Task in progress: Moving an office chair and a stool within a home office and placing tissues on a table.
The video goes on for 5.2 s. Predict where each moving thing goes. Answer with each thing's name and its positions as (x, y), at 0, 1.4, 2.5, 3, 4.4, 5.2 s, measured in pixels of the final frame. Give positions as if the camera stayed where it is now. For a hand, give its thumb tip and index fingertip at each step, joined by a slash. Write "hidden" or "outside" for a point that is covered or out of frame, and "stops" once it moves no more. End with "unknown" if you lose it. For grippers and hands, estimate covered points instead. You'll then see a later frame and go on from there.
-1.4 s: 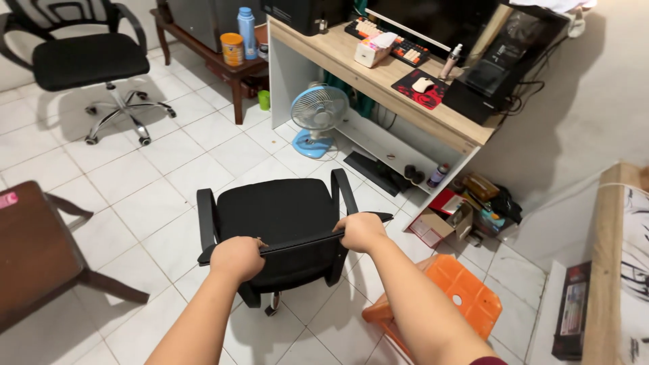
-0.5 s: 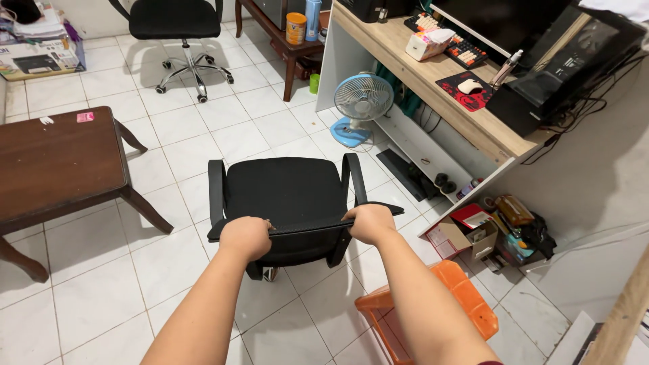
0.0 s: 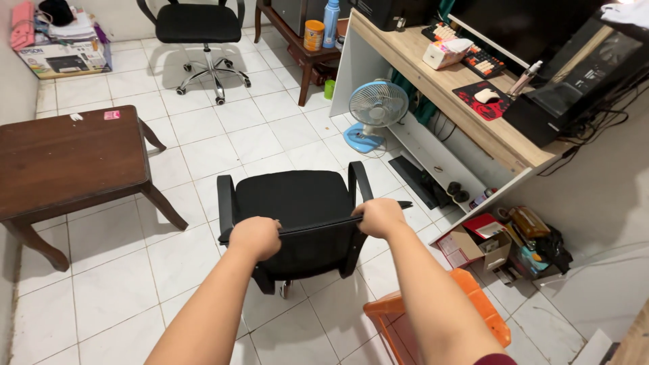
black mesh office chair: (294, 223) (200, 306) outside outside outside outside
left hand: (268, 240)/(278, 232) (165, 339)/(188, 320) outside outside outside outside
right hand: (364, 223)/(355, 219) (286, 310)/(278, 305) outside outside outside outside

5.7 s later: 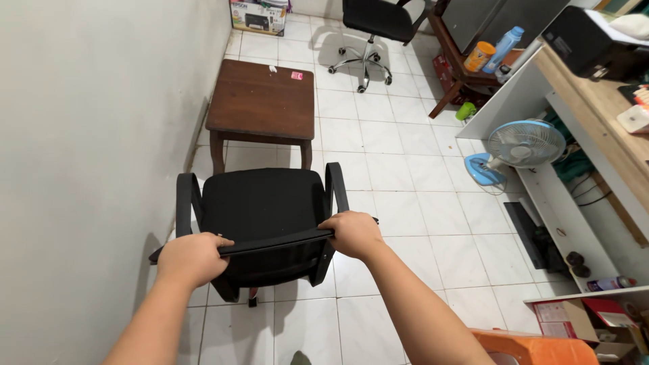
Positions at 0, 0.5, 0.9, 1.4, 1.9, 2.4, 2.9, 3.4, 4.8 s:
black mesh office chair: (264, 225) (264, 224) (256, 220) (252, 219) (241, 221) (241, 214) (249, 200) (251, 193) (241, 194)
left hand: (219, 259)/(229, 248) (213, 258)/(226, 244) (214, 249)/(222, 237) (203, 235)/(216, 228) (199, 253)/(214, 244) (190, 241)/(207, 234) (199, 219)/(216, 212) (197, 207)/(214, 202) (184, 209)/(202, 202)
right hand: (332, 235)/(323, 229) (328, 236)/(317, 230) (323, 232)/(311, 225) (317, 229)/(304, 221) (313, 232)/(307, 228) (307, 229)/(300, 220) (310, 211)/(305, 202) (305, 201)/(302, 195) (296, 203)/(292, 196)

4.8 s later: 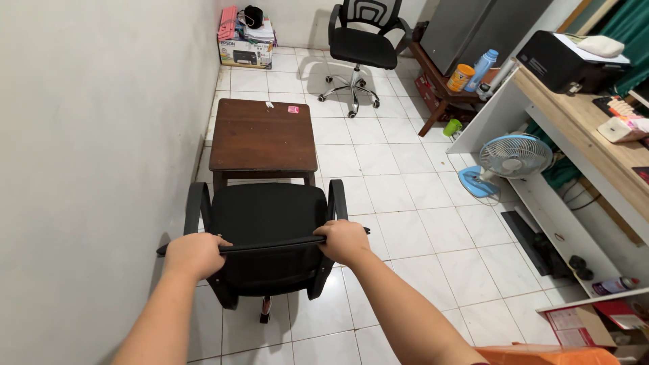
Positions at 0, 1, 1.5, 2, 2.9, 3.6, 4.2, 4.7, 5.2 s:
left hand: (214, 258)/(230, 249) (216, 262)/(230, 257) (222, 259)/(240, 250) (234, 258)/(239, 248) (222, 254)/(228, 249) (246, 262)/(228, 250) (242, 264)/(223, 250) (238, 263)/(218, 250) (239, 262)/(217, 251)
right hand: (322, 243)/(316, 235) (324, 252)/(319, 244) (337, 247)/(328, 241) (336, 245)/(327, 241) (327, 245)/(318, 241) (305, 257)/(319, 247) (297, 264)/(319, 251) (296, 261)/(311, 243) (297, 258)/(307, 239)

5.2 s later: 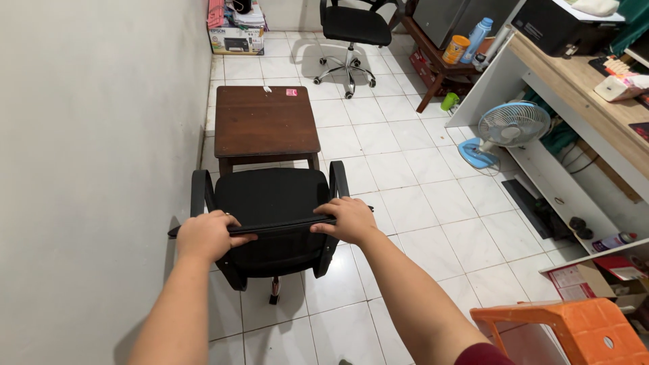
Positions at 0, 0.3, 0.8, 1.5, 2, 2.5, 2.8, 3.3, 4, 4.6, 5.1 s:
black mesh office chair: (272, 221) (273, 222) (278, 220) (283, 219) (283, 221) (248, 215) stops
left hand: (256, 240)/(234, 233) (255, 240)/(232, 234) (255, 234)/(239, 218) (259, 228)/(245, 221) (264, 226)/(241, 214) (332, 224)/(312, 195) (378, 222)/(358, 190) (458, 230)/(443, 200) (503, 178)/(478, 160) (487, 107)/(468, 100) (498, 82)/(478, 79)
right hand: (310, 232)/(318, 214) (314, 231)/(315, 210) (315, 226)/(322, 212) (318, 223)/(326, 211) (318, 224)/(326, 209) (344, 225)/(355, 193) (381, 225)/(394, 195) (462, 228)/(477, 201) (511, 189)/(526, 171) (498, 118)/(511, 106) (513, 89)/(523, 77)

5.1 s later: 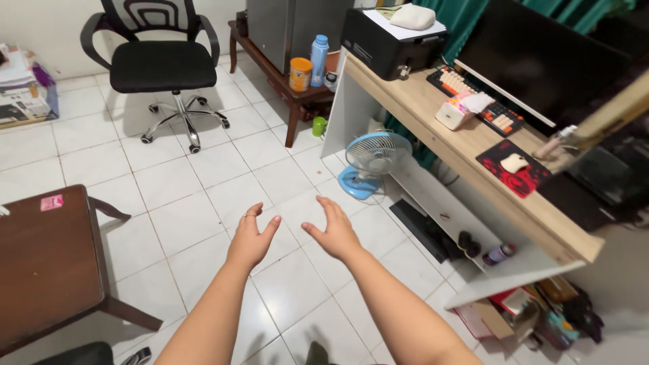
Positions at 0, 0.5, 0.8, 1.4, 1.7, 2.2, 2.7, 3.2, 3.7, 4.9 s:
left hand: (278, 217)/(258, 204) (283, 162)/(264, 156) (259, 123)/(243, 121) (230, 78)/(217, 79) (227, 56)/(215, 59) (234, 35)/(224, 40) (224, 21)/(216, 25) outside/(210, 2) outside outside
right hand: (302, 227)/(319, 195) (305, 169)/(318, 147) (284, 126)/(296, 108) (253, 80)/(263, 67) (249, 60)/(258, 47) (247, 29)/(254, 22) (240, 18)/(246, 12) outside outside outside

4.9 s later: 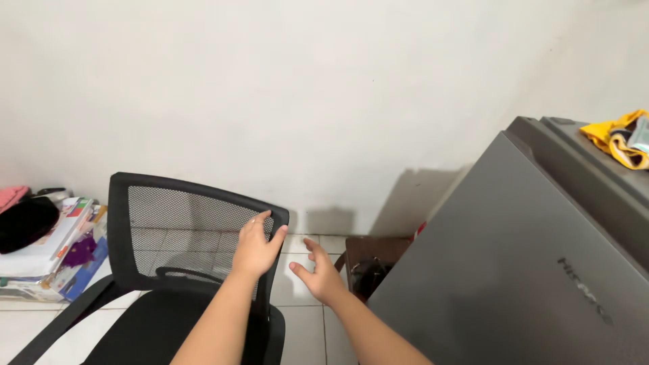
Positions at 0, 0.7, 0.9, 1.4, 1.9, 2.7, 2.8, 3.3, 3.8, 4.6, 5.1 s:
black mesh office chair: (182, 299) (191, 277) (192, 271) (193, 258) (202, 264) (174, 285) (173, 284) (167, 293) (154, 301) outside outside
left hand: (285, 228)/(266, 211) (288, 210)/(281, 186) (294, 217)/(288, 193) (308, 221)/(300, 209) (297, 215)/(290, 194) (280, 209)/(266, 188) (278, 207)/(264, 187) (265, 199)/(248, 180) (260, 203)/(238, 176) (157, 245)/(132, 225) (87, 246)/(61, 230)
right hand: (291, 265)/(307, 240) (290, 235)/(292, 211) (303, 226)/(300, 213) (299, 198)/(293, 195) (283, 198)/(283, 186) (260, 195)/(253, 183) (258, 194)/(251, 180) (242, 188)/(240, 176) (242, 191)/(232, 187) (140, 238)/(137, 243) (88, 249)/(85, 261)

